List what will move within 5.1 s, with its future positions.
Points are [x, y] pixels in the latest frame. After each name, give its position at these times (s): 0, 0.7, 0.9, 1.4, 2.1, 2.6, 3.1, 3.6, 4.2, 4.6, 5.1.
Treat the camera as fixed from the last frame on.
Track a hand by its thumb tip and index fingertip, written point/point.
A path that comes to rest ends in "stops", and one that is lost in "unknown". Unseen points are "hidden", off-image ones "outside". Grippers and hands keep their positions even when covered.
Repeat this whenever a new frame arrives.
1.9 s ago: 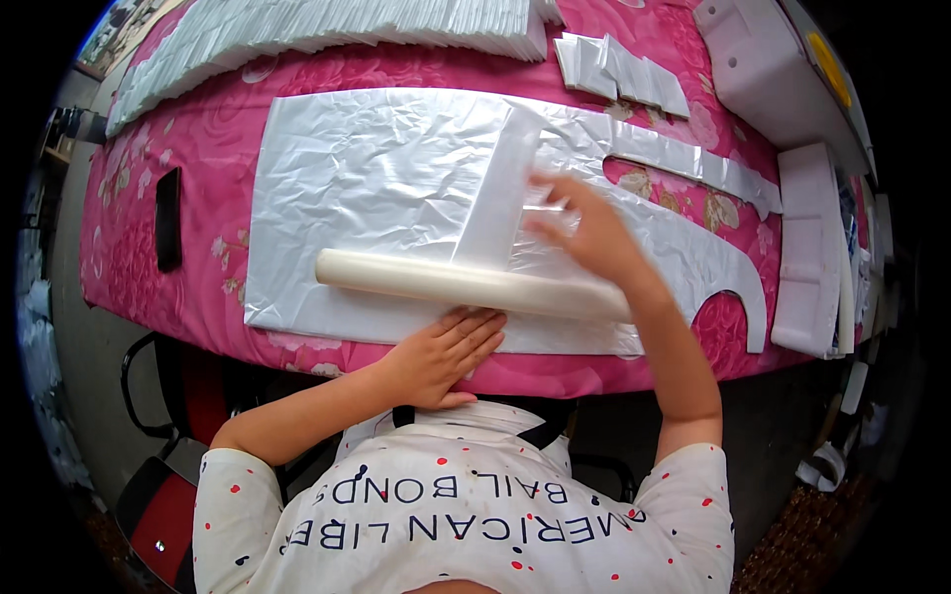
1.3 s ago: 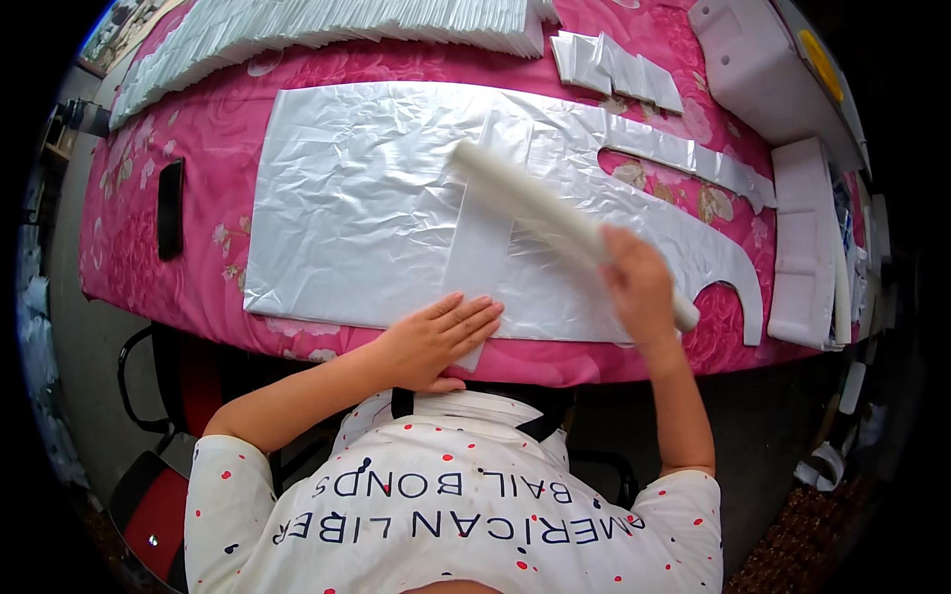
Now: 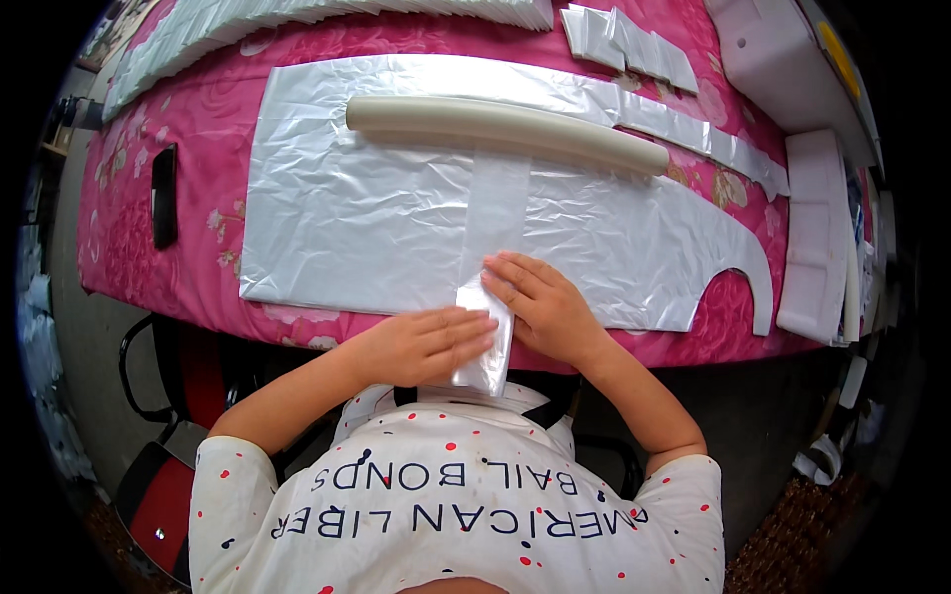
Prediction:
folded translucent white plastic apron: [493, 260] [499, 204] [500, 205] [501, 205] [494, 274] [490, 235] [496, 234] [498, 240] [404, 321] [389, 359] [685, 70]
left hand: [455, 366]/[489, 335] [478, 266]/[468, 201] [495, 298]/[493, 229] [474, 261]/[492, 216] [461, 316]/[486, 284] [472, 256]/[437, 195] [512, 283]/[494, 207] [521, 296]/[488, 205] [371, 361]/[381, 355] [380, 368]/[384, 351] [406, 352]/[409, 323]
right hand: [518, 308]/[488, 279] [520, 241]/[518, 252] [514, 243]/[519, 249] [524, 238]/[509, 206] [521, 296]/[511, 280] [510, 240]/[518, 261] [511, 238]/[519, 257] [535, 270]/[552, 262] [368, 316]/[372, 253] [406, 356]/[392, 332] [690, 69]/[687, 67]

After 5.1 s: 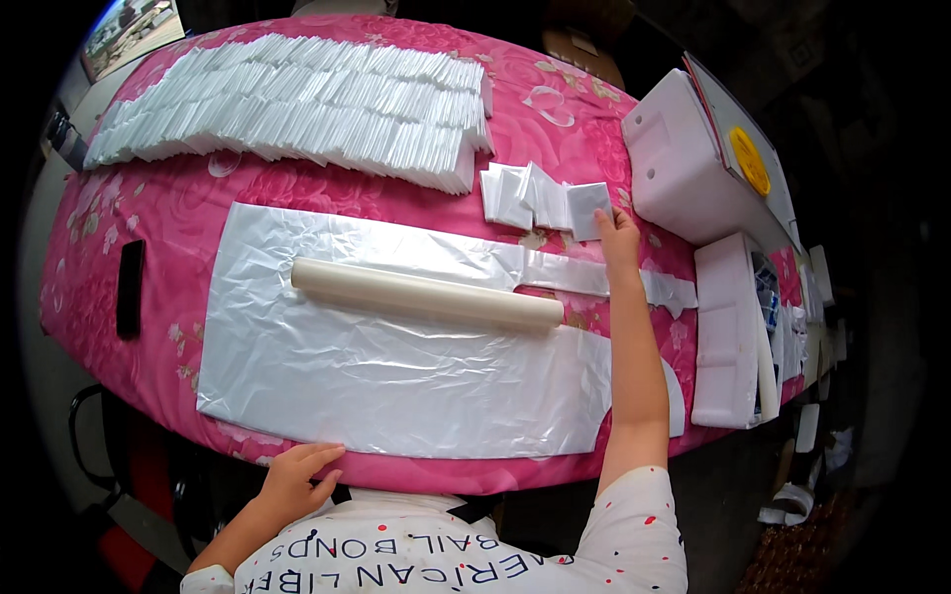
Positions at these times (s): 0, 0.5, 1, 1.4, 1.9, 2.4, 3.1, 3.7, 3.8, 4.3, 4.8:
cream cylindrical roller tube: [428, 294] [428, 294] [420, 388] [475, 388] [485, 397] stops
translucent white plastic apron sheet: [409, 339] [409, 339] [409, 339] [481, 354] [508, 366] [387, 342] [394, 340] [401, 331] [400, 331] [392, 320] [370, 330]
left hand: [338, 476]/[341, 453] [340, 463]/[345, 440] [436, 439]/[427, 369] [487, 430]/[493, 369] [506, 437]/[514, 387] [251, 356]/[256, 348] [458, 396]/[465, 349] [456, 398]/[464, 349] [456, 398]/[464, 349] [459, 394]/[466, 350] [466, 396]/[470, 348]
right hand: [594, 210]/[593, 206] [513, 275]/[516, 246] [463, 444]/[462, 416] [657, 383]/[662, 370] [590, 410]/[596, 406] [479, 482]/[500, 473] [470, 465]/[487, 464] [635, 263]/[631, 254] [678, 269]/[676, 258] [277, 279]/[279, 282] [234, 389]/[227, 338]

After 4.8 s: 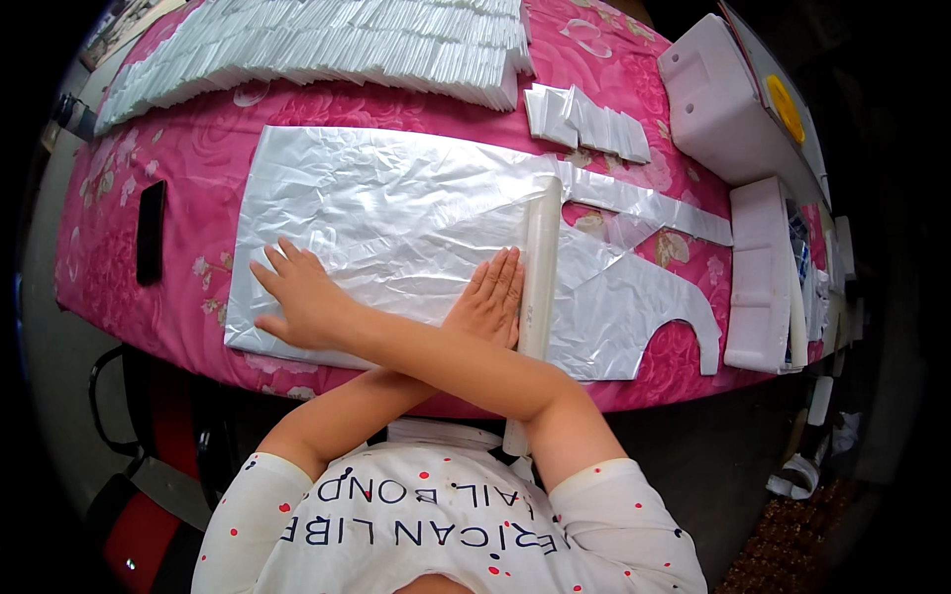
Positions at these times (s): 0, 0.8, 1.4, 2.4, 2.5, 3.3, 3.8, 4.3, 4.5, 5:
cream cylindrical roller tube: [535, 309] [522, 311] [308, 275] [334, 249] [344, 248] [359, 345] [358, 351] [358, 411] [395, 419] [435, 293]
translucent white plastic apron sheet: [413, 245] [420, 251] [307, 254] [336, 209] [352, 206] [372, 315] [371, 317] [526, 236] [503, 237] [444, 249]
left hand: [511, 317]/[516, 265] [473, 161]/[493, 181] [230, 351]/[244, 325] [318, 375]/[345, 342] [323, 349]/[343, 326] [334, 424]/[349, 419] [335, 428]/[348, 423] [316, 470]/[324, 455] [324, 463]/[326, 436] [409, 376]/[423, 327]
right hand: [265, 315]/[258, 262] [526, 347]/[526, 294] [313, 313]/[296, 271] [289, 235]/[313, 205] [304, 251]/[329, 228] [447, 205]/[443, 201] [431, 227]/[434, 230] [598, 165]/[600, 165] [578, 163]/[578, 164] [490, 167]/[492, 165]

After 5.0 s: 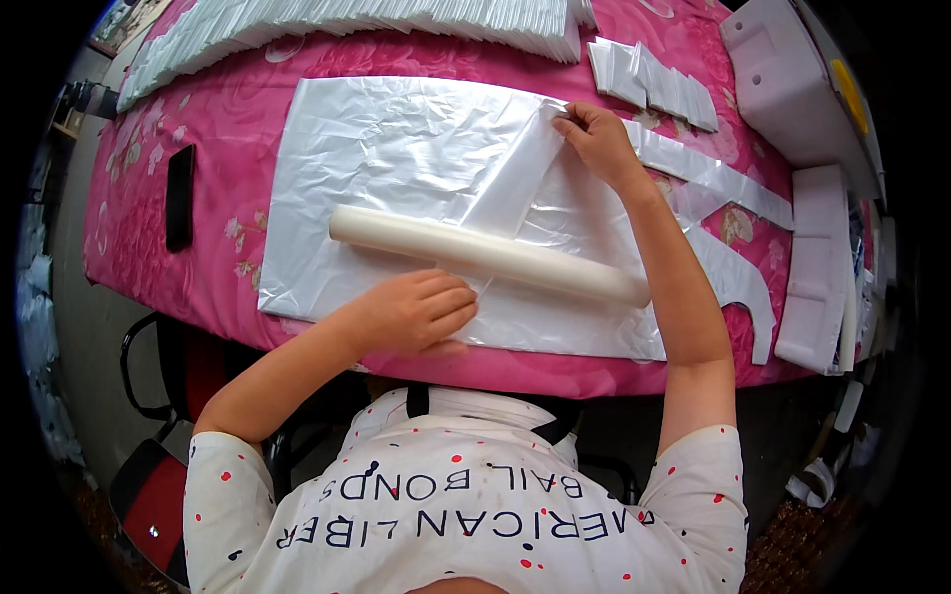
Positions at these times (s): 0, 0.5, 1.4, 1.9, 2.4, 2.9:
cream cylindrical roller tube: [493, 255] [493, 250] [514, 277] [520, 151] stops
translucent white plastic apron sheet: [502, 208] [499, 220] [492, 245] [489, 266] [491, 280] [499, 224]
right hand: [555, 122]/[556, 121] [508, 263]/[505, 219] [538, 291]/[517, 261] [542, 185]/[522, 147] [511, 324]/[489, 299] [514, 261]/[515, 269]

